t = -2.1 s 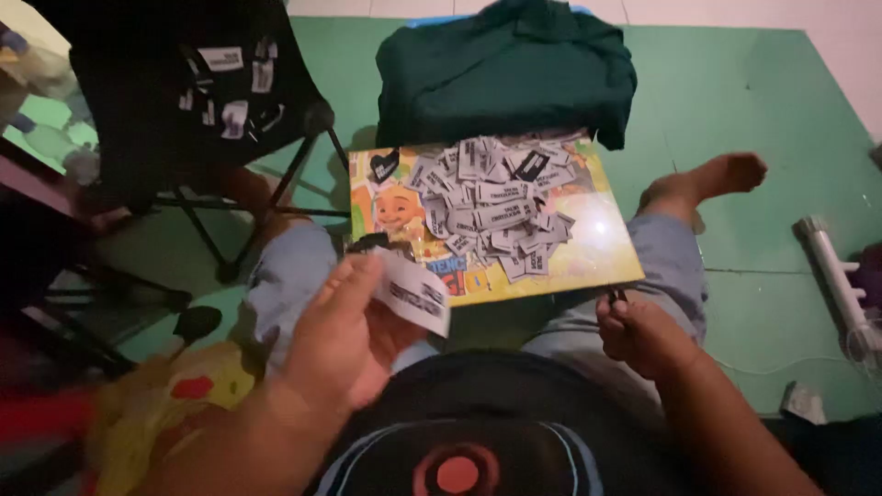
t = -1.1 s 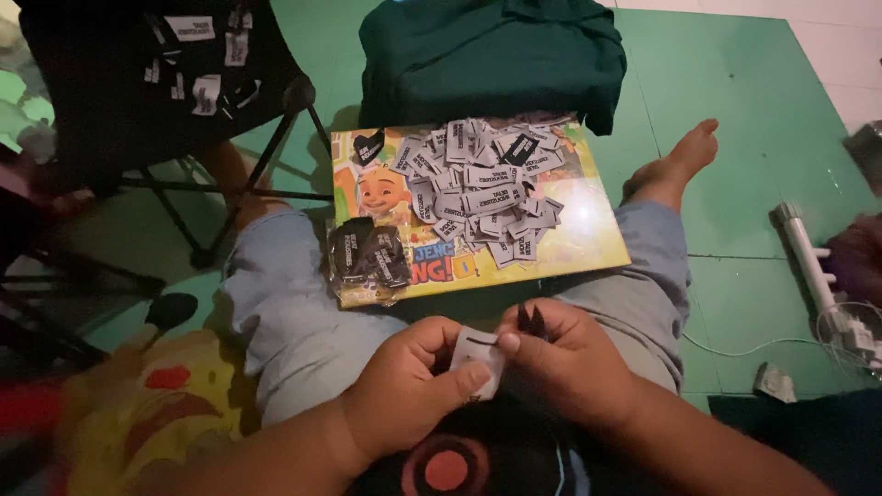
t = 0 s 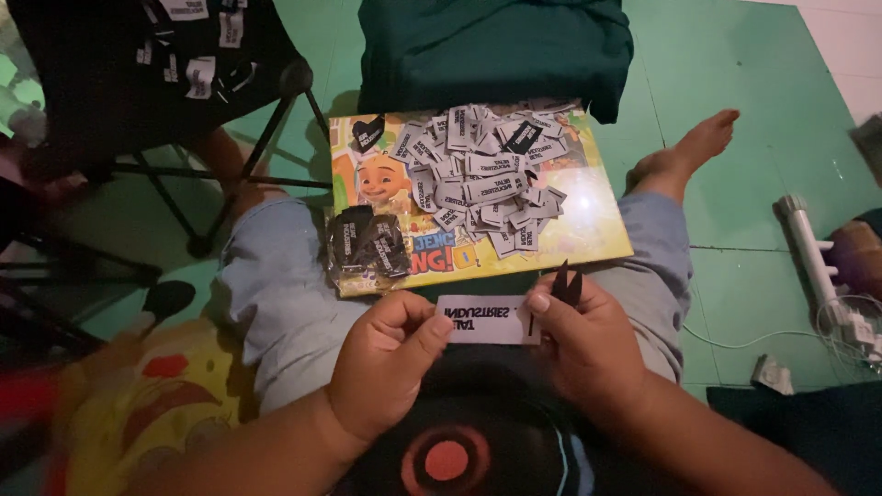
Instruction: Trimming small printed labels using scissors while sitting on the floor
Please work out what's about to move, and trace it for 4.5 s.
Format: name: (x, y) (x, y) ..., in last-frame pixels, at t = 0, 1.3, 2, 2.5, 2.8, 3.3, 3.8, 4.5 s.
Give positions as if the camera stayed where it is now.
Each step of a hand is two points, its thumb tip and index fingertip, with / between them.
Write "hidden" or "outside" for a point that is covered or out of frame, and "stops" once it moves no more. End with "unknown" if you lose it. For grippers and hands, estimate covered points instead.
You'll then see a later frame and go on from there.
small black thread scissors: (566, 288) (498, 353) (504, 351) (507, 344) (509, 341) (537, 299) (490, 329) (492, 331)
white printed label: (485, 320) (440, 331) (457, 370) (459, 353) (456, 350) (461, 353) (440, 340) (439, 345)
left hand: (445, 321)/(440, 329) (405, 295)/(410, 298) (480, 384)/(474, 295) (484, 352)/(472, 358) (488, 357)/(472, 356) (488, 357)/(475, 366) (458, 322)/(464, 324) (466, 335)/(469, 331)
right hand: (535, 300)/(540, 311) (475, 373)/(489, 381) (481, 366)/(495, 376) (507, 333)/(512, 349) (483, 353)/(492, 359) (516, 313)/(524, 330) (502, 343)/(485, 327) (498, 347)/(485, 322)

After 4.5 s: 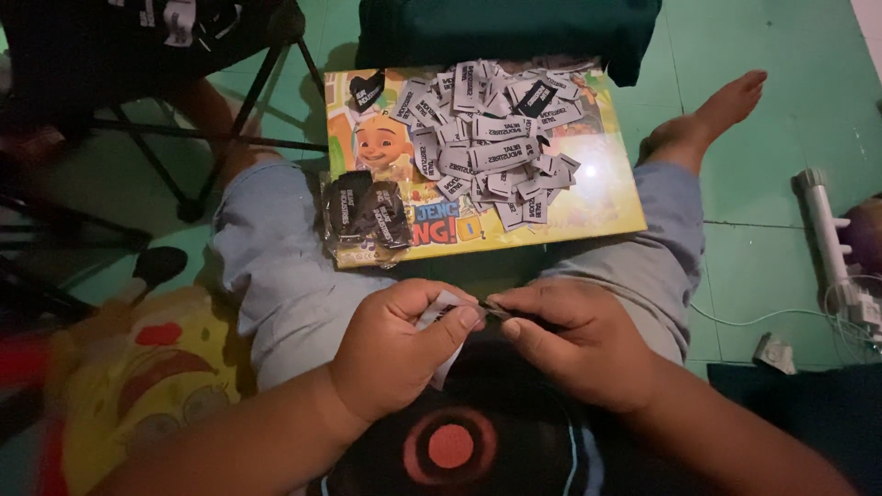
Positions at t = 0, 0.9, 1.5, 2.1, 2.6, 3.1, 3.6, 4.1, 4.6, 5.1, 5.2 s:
small black thread scissors: (502, 311) (500, 314) (500, 313) (497, 318) (499, 315) (533, 294) (565, 275) (573, 280) (602, 256) (622, 239) (652, 279)
white printed label: (444, 325) (444, 325) (445, 323) (447, 323) (459, 322) (479, 331) (480, 303) (479, 303) (491, 150) (505, 152) (505, 152)
left hand: (473, 316)/(476, 310) (475, 317)/(479, 315) (476, 320)/(480, 318) (478, 322)/(479, 329) (485, 330)/(483, 330) (491, 341)/(485, 341) (457, 297)/(465, 309) (450, 294)/(460, 310) (445, 321)/(445, 325) (392, 272)/(393, 259) (394, 263)/(393, 247)
right hand: (508, 329)/(494, 302) (505, 331)/(487, 305) (506, 330)/(491, 308) (499, 334)/(487, 310) (508, 329)/(494, 309) (521, 309)/(523, 308) (537, 290)/(545, 296) (542, 291)/(543, 296) (515, 138)/(516, 133) (605, 232)/(624, 263) (642, 276)/(647, 290)

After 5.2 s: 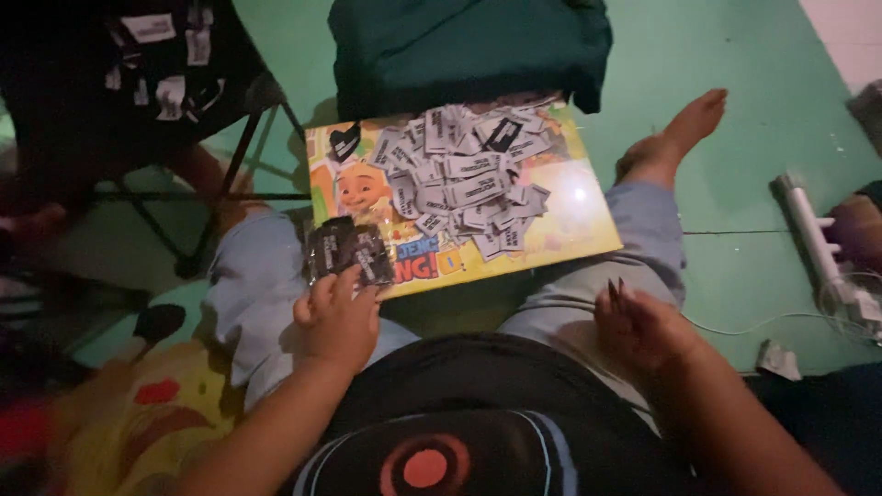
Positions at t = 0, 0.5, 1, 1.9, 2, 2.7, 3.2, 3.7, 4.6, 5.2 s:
small black thread scissors: (617, 300) (626, 290) (587, 291) (606, 289) stops
left hand: (374, 307)/(371, 292) (371, 303)/(371, 304) (374, 302)/(370, 300) (365, 297)/(361, 295) (367, 301)/(364, 293) (363, 301)/(360, 299) (361, 296)/(357, 292) (352, 300)/(351, 307) (362, 304)/(355, 313) (362, 309)/(361, 303)
right hand: (608, 298)/(613, 312) (638, 272)/(616, 288) (591, 280)/(579, 294) (610, 272)/(593, 285) (608, 274)/(592, 286) (613, 273)/(593, 284) stops

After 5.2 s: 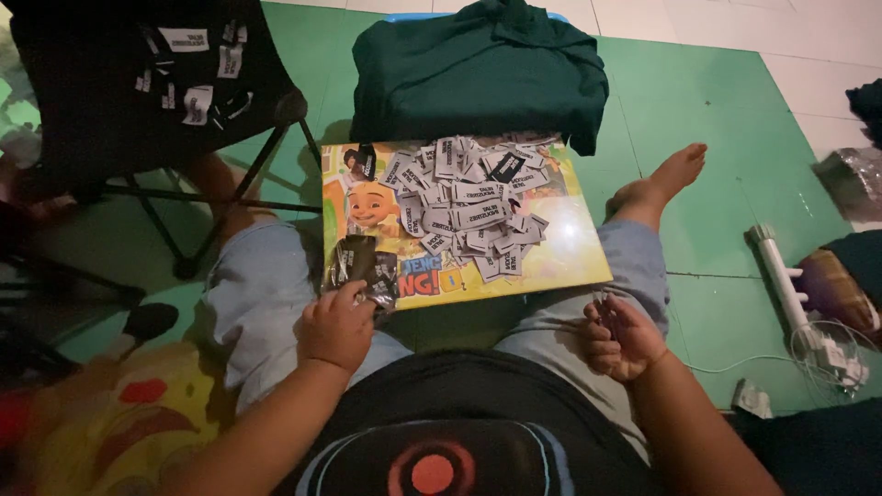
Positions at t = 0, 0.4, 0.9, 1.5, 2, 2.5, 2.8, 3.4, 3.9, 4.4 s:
small black thread scissors: (604, 314) (604, 315) (603, 312) (604, 313) (602, 314) (609, 302) (533, 332) (561, 308) (565, 299) (536, 339)
white printed label: hidden hidden hidden hidden (357, 295) (430, 341) (455, 329) (469, 327) (469, 325) (492, 375)
left hand: (369, 316)/(368, 310) (362, 308)/(359, 292) (350, 307)/(345, 275) (365, 302)/(365, 299) (357, 296)/(354, 284) (432, 320)/(440, 309) (435, 296)/(434, 280) (417, 312)/(418, 311) (412, 317)/(410, 325) (474, 386)/(465, 310)
right hand: (612, 296)/(594, 312) (611, 298)/(594, 312) (611, 296)/(593, 311) (611, 298)/(592, 312) (607, 298)/(589, 312) (622, 312)/(597, 315) (537, 394)/(490, 352) (518, 336)/(515, 326) (522, 315)/(530, 319) (493, 367)/(506, 393)

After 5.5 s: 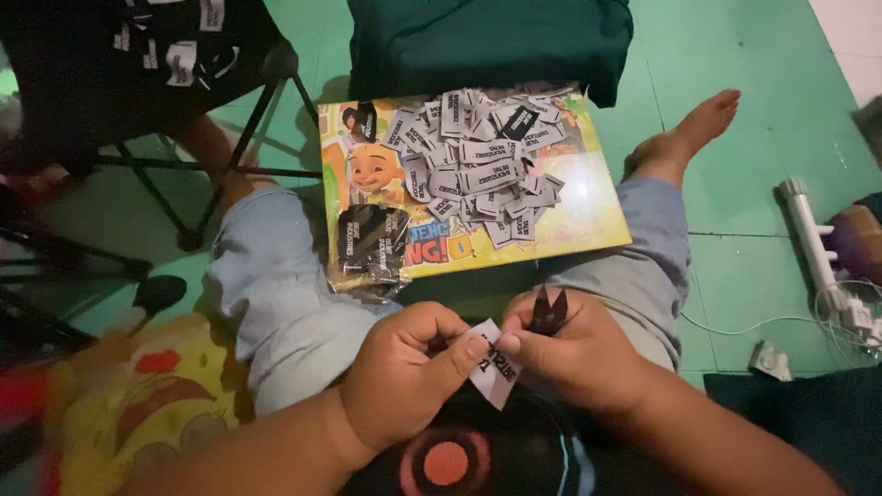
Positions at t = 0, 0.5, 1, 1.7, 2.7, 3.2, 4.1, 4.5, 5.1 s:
small black thread scissors: (549, 311) (546, 314) (555, 299) (544, 313) (499, 342) (498, 343) (493, 345) stops
white printed label: (489, 362) (482, 362) (471, 356) (460, 351) (432, 344) (433, 343) (435, 344) (439, 347) (440, 351)
left hand: (478, 344)/(468, 354) (486, 358)/(483, 360) (490, 350)/(483, 354) (486, 353)/(457, 374) (458, 345)/(461, 347) (458, 344)/(465, 345) (461, 346)/(468, 347) (466, 349)/(474, 357) (468, 355)/(473, 352)
right hand: (498, 338)/(516, 354) (503, 345)/(504, 348) (509, 318)/(514, 330) (497, 334)/(521, 357) (509, 355)/(488, 339) (511, 356)/(490, 337) (506, 359)/(484, 335) stops

